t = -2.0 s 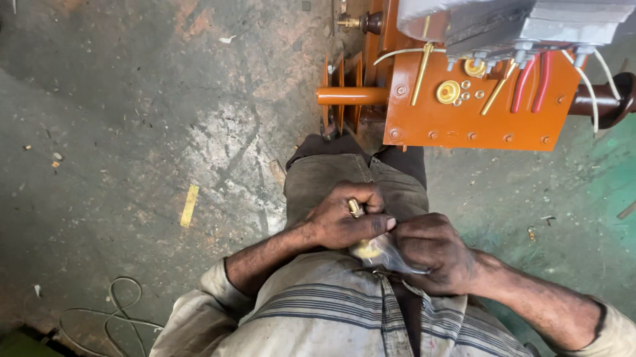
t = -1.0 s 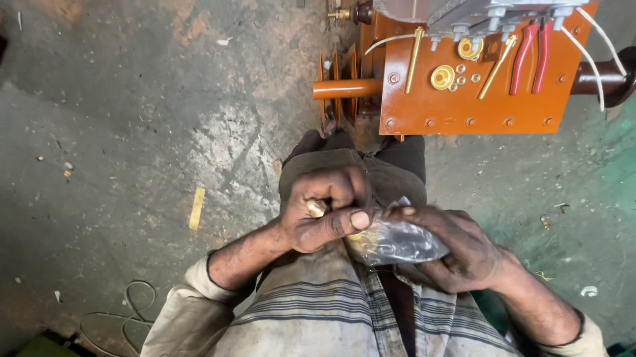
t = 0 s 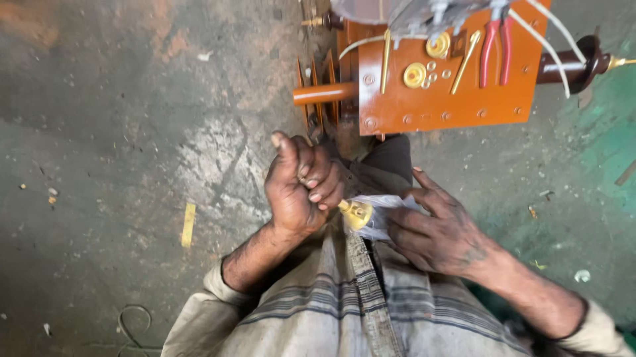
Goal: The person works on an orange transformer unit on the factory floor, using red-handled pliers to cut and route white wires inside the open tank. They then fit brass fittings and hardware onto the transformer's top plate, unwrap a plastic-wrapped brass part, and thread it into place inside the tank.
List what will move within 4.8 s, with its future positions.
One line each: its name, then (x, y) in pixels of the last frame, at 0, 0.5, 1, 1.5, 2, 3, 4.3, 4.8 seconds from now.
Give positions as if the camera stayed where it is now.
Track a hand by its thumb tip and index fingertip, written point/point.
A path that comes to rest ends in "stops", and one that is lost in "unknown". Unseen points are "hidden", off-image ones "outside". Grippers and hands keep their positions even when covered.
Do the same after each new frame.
brass terminal stud: (336, 201) (268, 167) (226, 126) (332, 192) (387, 185) (433, 179) (439, 180) (440, 175)
clear plastic wrapper: (386, 215) (365, 196) (272, 186) (295, 136) hidden hidden hidden hidden
round brass cap: (358, 214) (282, 112) (263, 151) (329, 230) hidden hidden hidden hidden
brass nuts and washers: hidden hidden (202, 108) (335, 178) (397, 181) (447, 173) (447, 168) (455, 160)
left hand: (274, 139)/(303, 175) (208, 159)/(248, 151) (221, 116)/(209, 93) (350, 208)/(356, 191) (384, 191)/(387, 182) (436, 186)/(431, 177) (442, 192)/(445, 176) (438, 186)/(448, 166)
right hand: (402, 246)/(394, 234) (372, 218)/(367, 197) (292, 198)/(283, 192) (372, 146)/(361, 145) (411, 188)/(391, 162) (451, 182)/(427, 154) (446, 189)/(423, 166) (467, 162)/(429, 155)

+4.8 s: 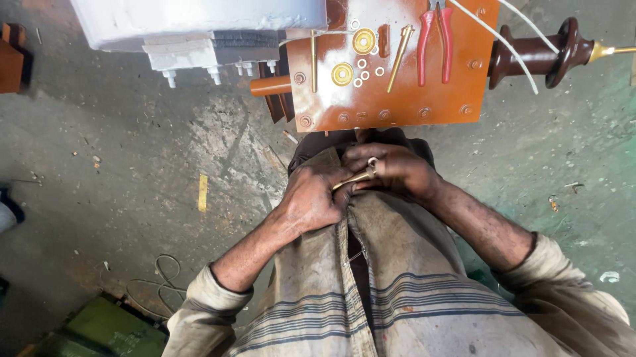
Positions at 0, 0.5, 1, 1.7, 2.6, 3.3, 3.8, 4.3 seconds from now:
brass terminal stud: (353, 179) (353, 176) (354, 175) (321, 133) (333, 145) (310, 76) (341, 59) (341, 59)
brass terminal stud: (314, 61) (314, 61) (314, 61) (314, 61) (314, 61) (314, 61) (312, 55) (315, 100)
brass terminal stud: (399, 60) (399, 60) (399, 60) (399, 60) (399, 60) (399, 60) (396, 44) (451, 16)
red-handled pliers: (434, 40) (434, 40) (434, 40) (434, 40) (434, 40) (434, 40) (434, 40) (438, 14)
round brass cap: hidden hidden hidden (318, 164) (347, 139) (367, 82) (366, 89) (366, 89)
brass nuts and washers: (372, 165) (380, 166) (375, 156) hidden (374, 71) stops
left hand: (343, 191)/(356, 172) (345, 189)/(357, 172) (348, 187)/(355, 172) (315, 146)/(327, 136) (342, 141)/(337, 135) (319, 79)/(308, 69) (324, 61)/(314, 53) (317, 105)/(324, 100)
right hand: (377, 169)/(352, 157) (379, 173)/(354, 154) (384, 156)/(356, 150) (371, 100)/(365, 81) (349, 138)/(337, 125) (363, 93)/(373, 69) (386, 60)/(401, 43) (430, 33)/(451, 26)

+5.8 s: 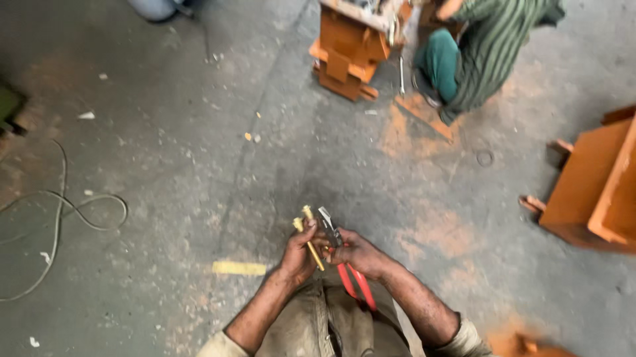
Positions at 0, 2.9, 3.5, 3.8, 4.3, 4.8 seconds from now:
brass terminal stud: hidden outside (353, 131) (380, 92) (357, 66) (283, 21)
brass terminal stud: (309, 245) (333, 244) (289, 117) (294, 34) outside outside
brass terminal stud: (312, 222) (336, 252) (294, 120) (299, 36) outside outside
red-handled pliers: (344, 260) outside (332, 141) (351, 87) (347, 54) (260, 9)
left hand: (312, 221)/(324, 223) (333, 255)/(325, 258) (299, 126)/(301, 130) (304, 37)/(305, 45) outside outside
right hand: (330, 258)/(316, 235) outside (341, 148)/(339, 151) (365, 99)/(360, 103) (343, 74)/(341, 82) (262, 38)/(259, 41)

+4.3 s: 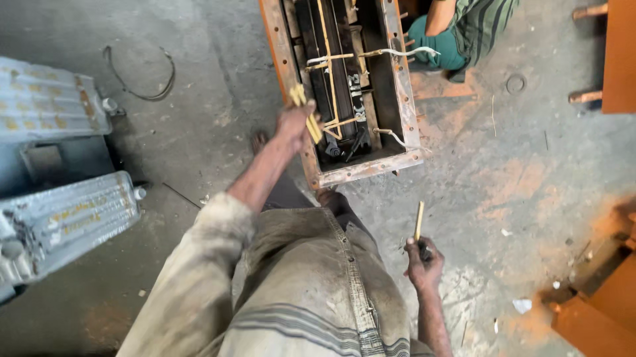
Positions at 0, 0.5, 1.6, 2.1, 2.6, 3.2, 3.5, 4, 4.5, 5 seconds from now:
brass terminal stud: (418, 223) (322, 264) (323, 252) (286, 178) (293, 51) (304, 92) (305, 82) (289, 25) (302, 25) outside
brass terminal stud: (304, 115) (323, 30) (317, 41) (323, 34) stops
brass terminal stud: (310, 112) (327, 33) (321, 41) (328, 35) stops
red-handled pliers: (423, 252) (305, 293) (298, 276) (259, 203) (294, 108) (320, 134) (324, 113) (327, 62) (325, 47) (353, 19)
left hand: (315, 96)/(313, 96) (334, 37)/(329, 41) (328, 27)/(319, 33) (331, 55)/(327, 52) (281, 58)/(296, 49) (292, 85)/(305, 77) (293, 75)/(303, 78) (295, 21)/(291, 38) (301, 20)/(303, 31) (327, 1)/(317, 16)
right hand: (410, 240)/(410, 242) (307, 271)/(304, 272) (306, 258)/(300, 261) (265, 182)/(264, 189) (303, 81)/(314, 85) (318, 110)/(322, 107) (314, 94)/(321, 93) (311, 46)/(317, 44) (309, 34)/(318, 29) (340, 5)/outside

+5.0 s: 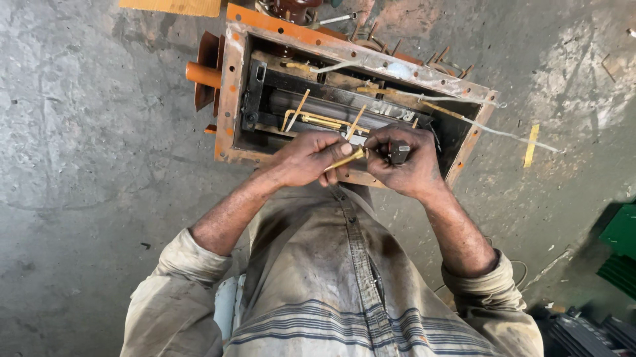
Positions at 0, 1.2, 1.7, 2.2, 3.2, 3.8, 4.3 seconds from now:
brass terminal stud: (345, 160) (354, 129) (356, 123) (349, 126) (340, 73) (328, 84) (324, 90)
red-handled pliers: (396, 154) (399, 132) (398, 124) (401, 119) (383, 110) (385, 116) (371, 122)
left hand: (350, 152)/(351, 161) (353, 135)/(347, 135) (356, 129)/(350, 122) (351, 122)/(354, 126) (364, 81)/(365, 65) (354, 94)/(352, 82) (347, 97)/(351, 80)
right hand: (372, 153)/(372, 145) (375, 131)/(374, 120) (373, 124)/(373, 113) (372, 117)/(373, 108) (384, 84)/(387, 76) (368, 94)/(374, 86) (364, 99)/(367, 87)

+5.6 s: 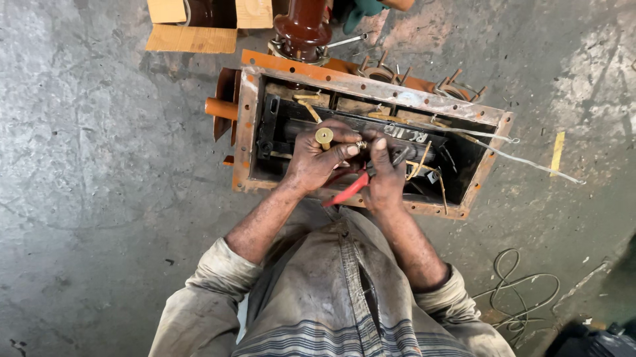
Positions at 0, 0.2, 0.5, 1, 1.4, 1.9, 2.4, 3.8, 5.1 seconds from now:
brass terminal stud: (324, 138) (326, 137) (324, 136) (328, 139) (328, 141) (330, 141) (338, 142) (369, 142) (351, 138)
red-handled pliers: (368, 176) (374, 172) (361, 172) (364, 171) (371, 172) (371, 172) (372, 173) (410, 153) (395, 156)
left hand: (354, 150)/(356, 138) (356, 151)/(357, 140) (353, 150)/(355, 140) (356, 153)/(357, 144) (358, 155)/(358, 144) (357, 152)/(357, 143) (361, 153)/(363, 141) (387, 146)/(390, 135) (375, 137)/(375, 128)
right hand: (382, 144)/(369, 138) (372, 145)/(366, 144) (373, 130)/(361, 143) (369, 138)/(366, 141) (376, 139)/(366, 150) (373, 145)/(367, 144) (379, 144)/(372, 142) (414, 123)/(401, 123) (394, 132)/(387, 131)

